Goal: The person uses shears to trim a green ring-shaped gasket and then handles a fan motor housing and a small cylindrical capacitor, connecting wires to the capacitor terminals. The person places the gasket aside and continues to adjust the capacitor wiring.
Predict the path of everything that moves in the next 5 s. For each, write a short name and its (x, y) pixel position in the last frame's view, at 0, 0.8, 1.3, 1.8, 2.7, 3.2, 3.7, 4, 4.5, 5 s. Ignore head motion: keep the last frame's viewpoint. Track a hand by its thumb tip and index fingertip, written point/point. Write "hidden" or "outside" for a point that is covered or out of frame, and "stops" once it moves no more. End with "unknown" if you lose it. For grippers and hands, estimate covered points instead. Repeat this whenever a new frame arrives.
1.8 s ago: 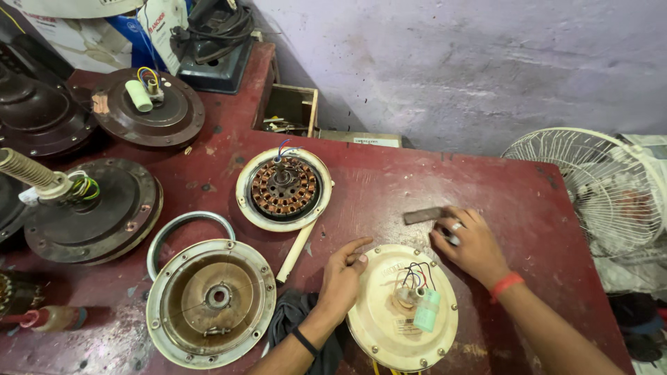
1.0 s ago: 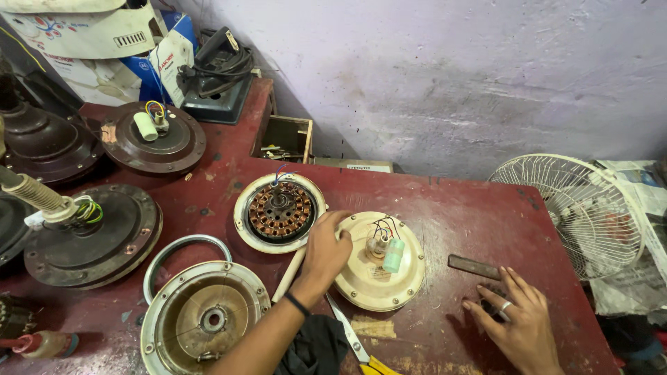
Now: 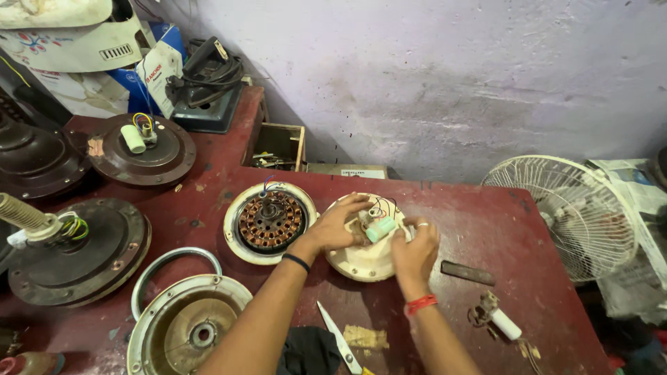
cream fan motor housing: (367, 240) (366, 255) stops
light green capacitor: (380, 229) (382, 245) (380, 243) (380, 243) (380, 243) (380, 243) (380, 243) (383, 238) (374, 242) (371, 242)
black cloth with metal tube: (308, 351) (308, 351) (308, 351) (281, 349) (294, 335) (471, 211) (428, 237) (421, 226) stops
left hand: (369, 247)/(370, 203) (357, 232)/(354, 227) (348, 230)/(351, 224) (265, 198)/(281, 191) (228, 267)/(243, 262) (366, 201)/(366, 194) (364, 203)/(366, 201) (372, 209)/(361, 205) (372, 211)/(368, 207) (370, 226)/(372, 210)
right hand: (400, 230)/(407, 224) (400, 223)/(394, 221) (403, 209)/(397, 206) (308, 370)/(300, 360) (313, 357)/(310, 337) (466, 221)/(484, 196) (418, 211)/(428, 196) (393, 234)/(399, 210) (408, 230)/(399, 219) (392, 236)/(389, 232)

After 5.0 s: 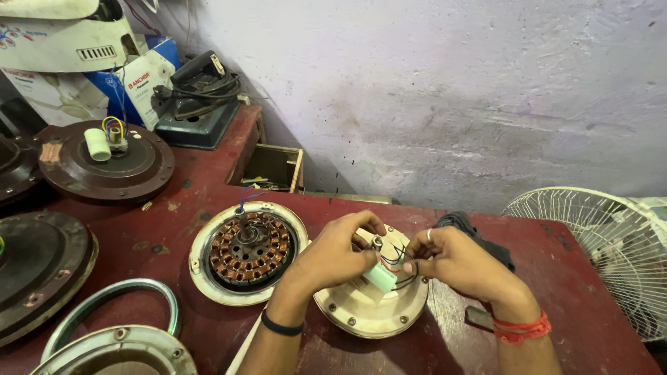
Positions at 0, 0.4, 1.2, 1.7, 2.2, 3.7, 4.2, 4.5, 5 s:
light green capacitor: (379, 276) (383, 279) (385, 287) (381, 290) (378, 297) (373, 281) (362, 266) (362, 267) (371, 277)
left hand: (378, 255)/(380, 234) (388, 257)/(381, 239) (407, 265)/(396, 259) (401, 255)/(391, 253) (395, 260)/(392, 254) (360, 264)/(366, 239) (349, 256)/(359, 233) (346, 258)/(357, 239) (362, 257)/(365, 236)
right hand: (406, 271)/(402, 266) (408, 273)/(408, 256) (416, 261)/(402, 241) (407, 250)/(407, 243) (403, 255)/(401, 254) (385, 301)/(388, 239) (378, 275)/(380, 238) (382, 271)/(380, 235) (392, 291)/(369, 235)

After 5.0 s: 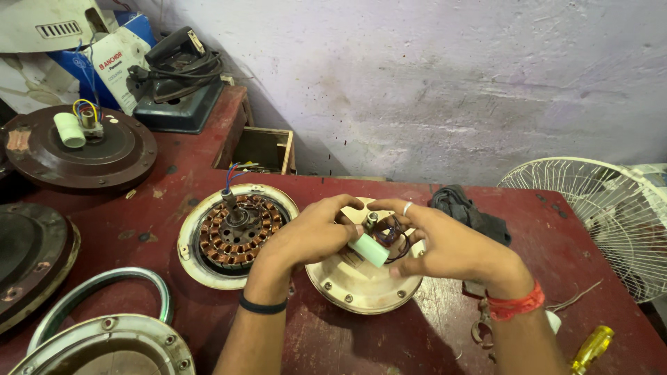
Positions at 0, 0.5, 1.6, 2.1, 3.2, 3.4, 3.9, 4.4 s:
cream fan motor housing: (364, 260) (364, 260) (368, 252) (379, 251) (393, 321) (390, 306) (374, 267) (384, 239)
light green capacitor: (369, 248) (360, 242) (361, 208) (368, 206) (368, 247) (373, 241) (377, 215) (393, 197)
left hand: (357, 230)/(360, 210) (366, 267)/(369, 213) (350, 213)/(364, 190) (341, 180)/(356, 189) (390, 287)/(357, 214) (395, 275)/(385, 219) (377, 229)/(383, 200) (392, 210)/(391, 176)
right hand: (390, 263)/(365, 207) (373, 266)/(367, 209) (386, 223)/(375, 195) (388, 214)/(385, 190) (412, 256)/(426, 286) (411, 250)/(429, 283) (421, 231)/(433, 262) (418, 228)/(427, 208)

